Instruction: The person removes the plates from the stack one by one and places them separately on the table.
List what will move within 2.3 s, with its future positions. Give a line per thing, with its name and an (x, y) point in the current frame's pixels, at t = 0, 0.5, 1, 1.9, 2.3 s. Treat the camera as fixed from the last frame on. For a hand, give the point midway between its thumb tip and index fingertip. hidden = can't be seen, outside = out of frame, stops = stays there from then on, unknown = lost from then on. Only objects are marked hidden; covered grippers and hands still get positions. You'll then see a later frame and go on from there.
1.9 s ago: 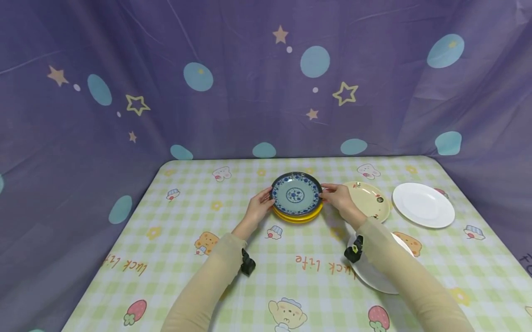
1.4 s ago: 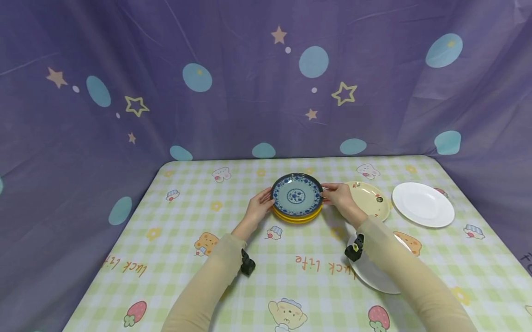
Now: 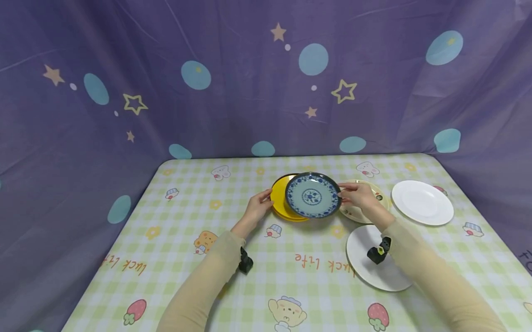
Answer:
blue floral patterned plate: (313, 195) (324, 200) (336, 205) (361, 216) (376, 222)
right hand: (334, 190) (346, 193) (357, 197) (377, 206) (390, 210)

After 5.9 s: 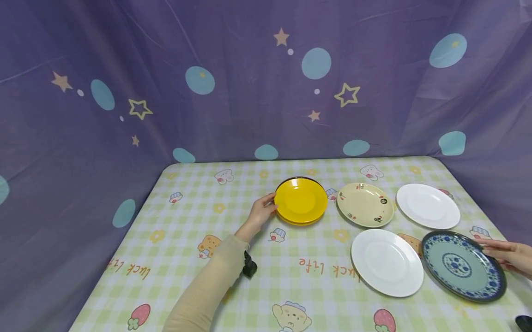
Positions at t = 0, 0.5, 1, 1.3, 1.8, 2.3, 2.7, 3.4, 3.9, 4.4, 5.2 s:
plain yellow plate: (301, 200) (301, 200) (301, 200) (301, 200) (301, 200) (301, 200) (301, 200) (300, 199) (296, 200) (294, 200) (285, 199)
left hand: (270, 199) (270, 199) (270, 199) (271, 199) (270, 199) (270, 199) (270, 198) (272, 199) (268, 199) (264, 198) (256, 196)

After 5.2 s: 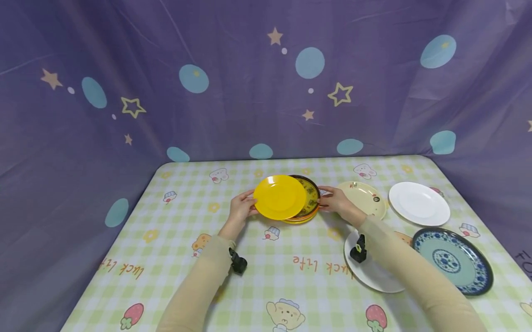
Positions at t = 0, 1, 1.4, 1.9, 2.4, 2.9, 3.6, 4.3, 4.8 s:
plain yellow plate: (279, 197) (260, 196) (252, 197) (242, 200) (238, 203) stops
left hand: (250, 195) (231, 194) (222, 195) (213, 198) (208, 200) (208, 200) (208, 201) (207, 196) (220, 190)

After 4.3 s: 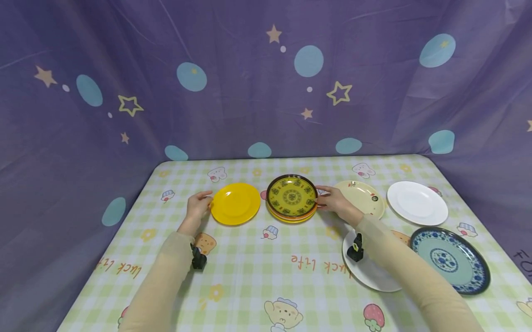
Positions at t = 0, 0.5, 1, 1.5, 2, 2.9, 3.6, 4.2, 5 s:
left hand: (205, 195) (218, 189) (234, 189) (246, 191) (256, 192) (263, 194) stops

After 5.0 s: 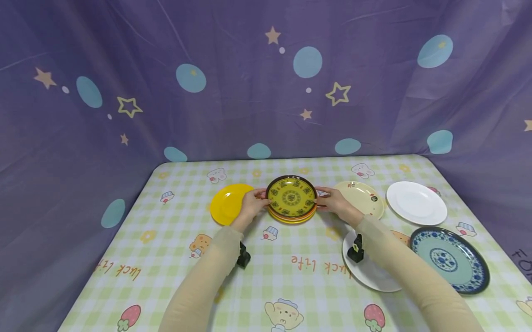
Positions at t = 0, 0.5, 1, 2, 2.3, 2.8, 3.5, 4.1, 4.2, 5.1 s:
olive patterned plate with dark rim: (291, 196) (290, 196) (291, 197) (287, 198) (285, 198) (283, 198) (277, 196) (265, 195) (264, 195) (239, 195)
left hand: (263, 196) (263, 196) (262, 196) (259, 193) (257, 193) (254, 192) (247, 192) (235, 194) (233, 194) (209, 195)

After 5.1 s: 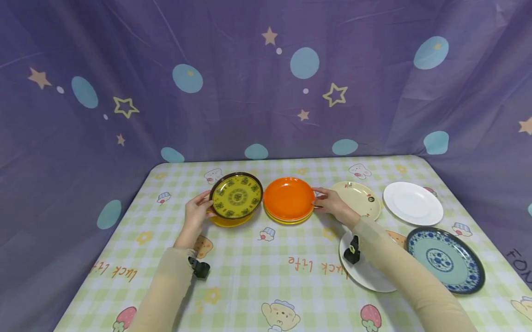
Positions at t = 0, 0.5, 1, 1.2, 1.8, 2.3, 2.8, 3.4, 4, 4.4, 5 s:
olive patterned plate with dark rim: (236, 196) (223, 196) (211, 197) (208, 197) (193, 202) (184, 204) (179, 207) stops
left hand: (206, 196) (191, 198) (179, 200) (175, 200) (160, 204) (152, 208) (147, 212) stops

